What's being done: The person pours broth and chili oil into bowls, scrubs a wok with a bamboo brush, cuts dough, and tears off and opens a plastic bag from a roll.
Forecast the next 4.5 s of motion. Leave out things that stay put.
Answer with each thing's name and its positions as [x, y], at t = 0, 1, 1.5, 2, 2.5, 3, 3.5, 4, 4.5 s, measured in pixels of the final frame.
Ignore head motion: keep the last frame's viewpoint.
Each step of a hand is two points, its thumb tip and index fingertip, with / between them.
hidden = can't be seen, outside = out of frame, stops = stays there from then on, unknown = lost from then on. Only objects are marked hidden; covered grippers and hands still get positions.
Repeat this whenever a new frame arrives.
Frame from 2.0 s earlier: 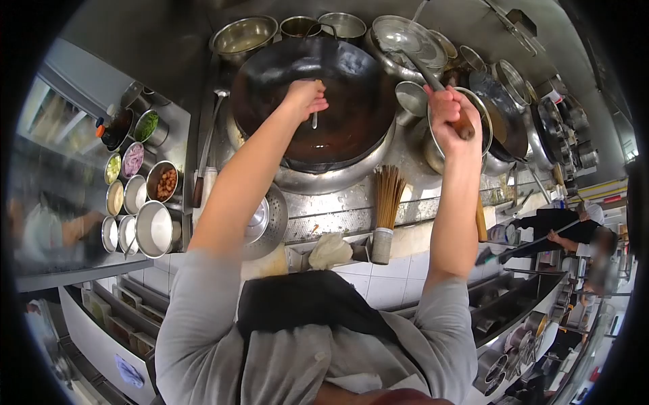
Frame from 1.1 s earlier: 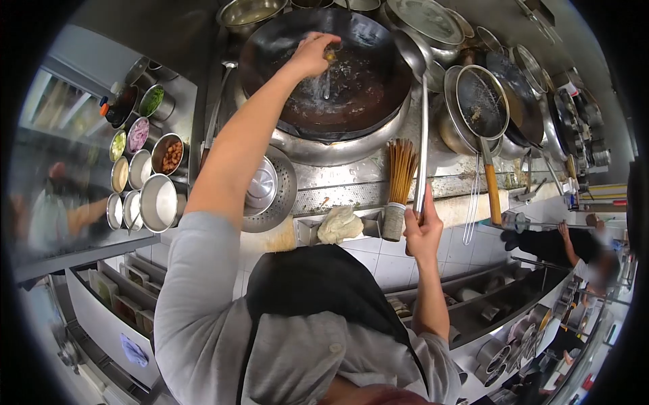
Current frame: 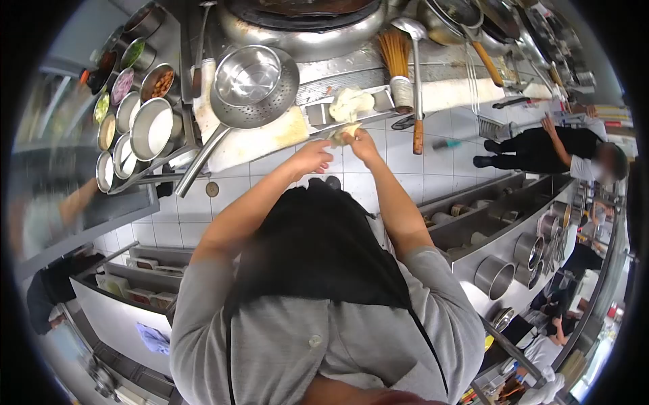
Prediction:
pale yellow cloth: [345, 135] [320, 165] [334, 138] stops
steel broth pot: hidden hidden [110, 44] [110, 44] [110, 44] [110, 43] [104, 44] [99, 27] [106, 37]
left hand: [333, 159]/[333, 147] [266, 213]/[265, 212] [194, 242]/[197, 241] [200, 259]/[203, 258] [215, 268]/[217, 267] [216, 268]/[218, 267] [215, 267]/[217, 267] [214, 262]/[217, 261] [196, 241]/[195, 238]
right hand: [344, 134]/[346, 133] [326, 158]/[330, 158] [210, 166]/[232, 164] [112, 46]/[118, 45] [119, 40]/[125, 38] [117, 40]/[121, 39] [112, 40]/[114, 40] [107, 20]/[110, 20] [124, 12]/[125, 14]

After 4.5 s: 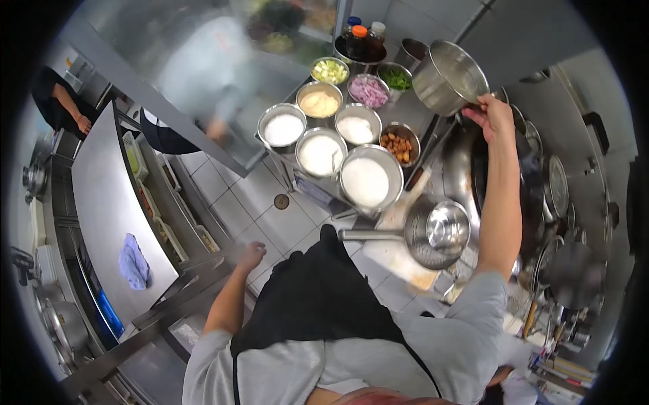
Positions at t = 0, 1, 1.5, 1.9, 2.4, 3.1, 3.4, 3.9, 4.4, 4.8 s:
steel broth pot: [449, 78] [498, 283] [491, 263] [487, 260] [487, 258] [492, 256] [493, 256] [494, 249] [496, 247] [480, 265]
left hand: [264, 251]/[263, 246] [381, 291]/[378, 295] [429, 226]/[422, 229] [428, 224]/[420, 227] [428, 224]/[419, 224] [416, 234]/[416, 230] [409, 233]/[409, 230] [405, 230]/[405, 228] [432, 251]/[433, 250] [455, 254]/[450, 255]
right hand: [480, 96]/[478, 98] [504, 296]/[500, 298] [504, 273]/[499, 277] [503, 268]/[500, 275] [506, 263]/[505, 269] [513, 258]/[515, 260] [513, 257]/[516, 259] [513, 254]/[515, 255] [512, 261]/[513, 263] [487, 285]/[481, 290]

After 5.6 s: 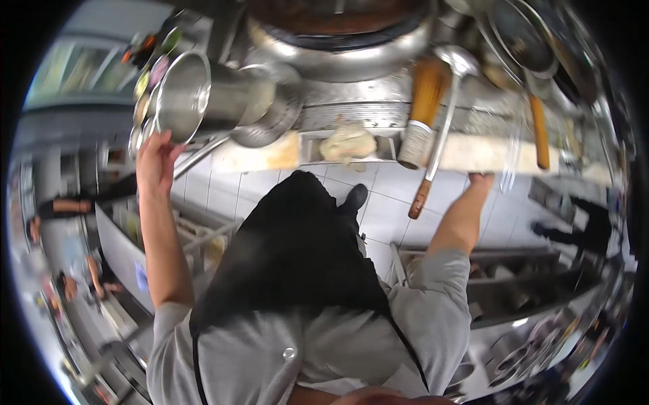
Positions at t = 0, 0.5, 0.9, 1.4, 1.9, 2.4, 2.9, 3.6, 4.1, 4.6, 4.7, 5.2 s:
steel broth pot: [206, 97] [176, 116] [167, 115] [161, 104] [156, 102] [172, 91] [183, 84] [166, 72] [131, 94] [133, 98] [131, 98] [132, 108]
fine mesh strainer with wire handle: hidden hidden [555, 254] outside [209, 103] [200, 115] [207, 115] [217, 107] [211, 106] [213, 104] [212, 103] [181, 60]
left hand: [161, 133]/[165, 134] [152, 149]/[155, 151] [146, 141]/[149, 143] [138, 117]/[139, 124] [136, 103]/[133, 110] [158, 87]/[153, 82] [173, 82]/[167, 75] [163, 89]/[157, 96] [134, 108]/[125, 114] [124, 103]/[117, 102] [115, 104]/[114, 112] [120, 127]/[122, 137]
right hand: [496, 155]/[488, 147] [509, 162]/[505, 158] [477, 233]/[479, 236] [380, 225]/[391, 203] [265, 218]/[264, 199] [256, 215]/[252, 199] [262, 209]/[256, 197] [274, 211]/[271, 196] [280, 208]/[275, 205] [264, 199]/[268, 190] [259, 200]/[263, 190] [230, 192]/[235, 171]

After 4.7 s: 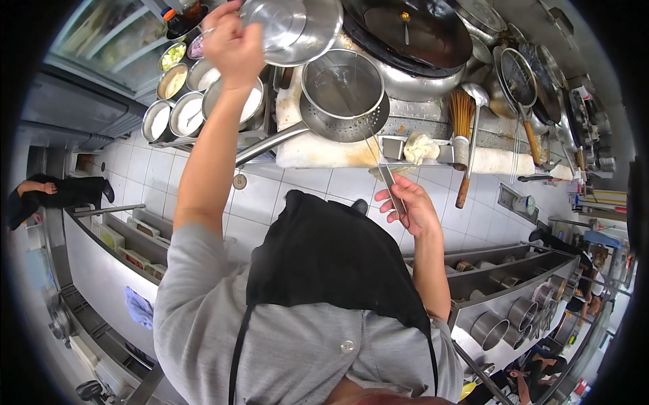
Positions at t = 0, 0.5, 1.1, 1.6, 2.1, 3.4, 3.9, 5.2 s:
steel broth pot: [292, 26] [225, 53] [269, 53] [277, 51] [289, 41] [337, 38] [382, 89] outside
fine mesh strainer with wire handle: [343, 83] [364, 28] hidden hidden [589, 139] hidden hidden hidden
left hand: [252, 22]/[245, 30] [192, 70]/[190, 85] [240, 62]/[239, 67] [250, 55]/[245, 62] [255, 50]/[259, 50] [340, 50]/[340, 50] [354, 87]/[350, 95] [174, 259]/[173, 259]
right hand: [396, 184]/[385, 177] [436, 161]/[421, 147] unknown

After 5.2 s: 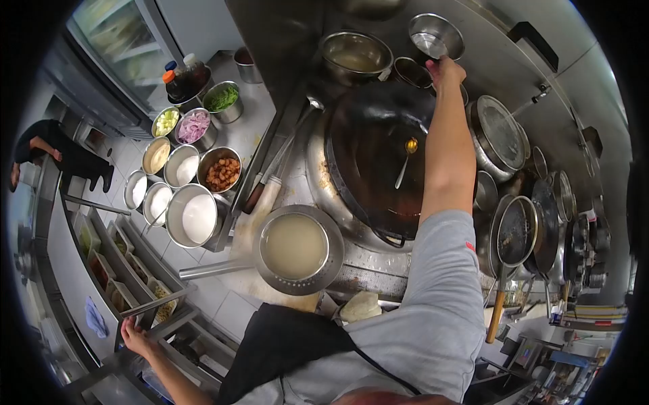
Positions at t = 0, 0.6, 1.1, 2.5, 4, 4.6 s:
steel broth pot: [436, 38] [396, 92] hidden hidden hidden hidden
round steel bowl: [294, 246] [294, 246] [294, 246] outside outside outside
left hand: [127, 320]/[126, 317] [163, 250]/[166, 240] [235, 238]/[248, 227] [397, 377]/[382, 377] [440, 386]/[427, 387] [375, 366]/[367, 368]
right hand: [442, 57]/[444, 60] [422, 168]/[419, 165] [322, 270]/[323, 271] outside outside outside

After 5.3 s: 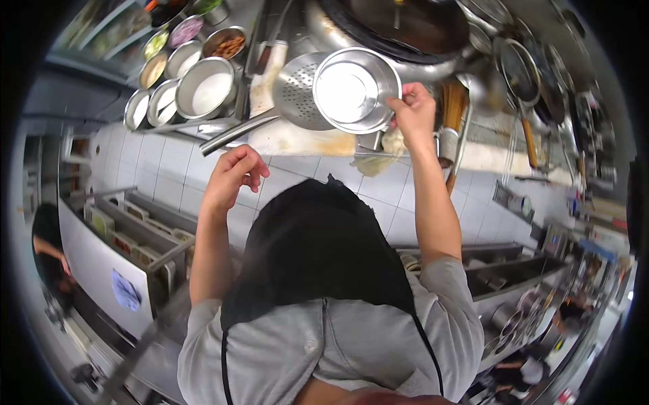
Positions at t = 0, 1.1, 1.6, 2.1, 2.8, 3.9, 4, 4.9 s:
round steel bowl: [356, 90] [306, 78] [299, 77] [299, 77] [299, 77] [299, 77] [299, 77] [314, 79]
steel pot of chili oil: hidden outside outside outside outside [296, 54] [330, 71] [379, 75]
left hand: [255, 153]/[257, 166] [213, 228]/[216, 231] [209, 214]/[211, 219] [219, 269]/[222, 271] [215, 262]/[218, 263] [211, 202]/[218, 205] [222, 190]/[231, 191] [290, 91]/[283, 75]
right hand: [389, 98]/[396, 93] [313, 62]/[315, 63] outside/[218, 4] outside outside [354, 58]/[352, 61] [387, 83]/[385, 87] [415, 81]/[415, 90]

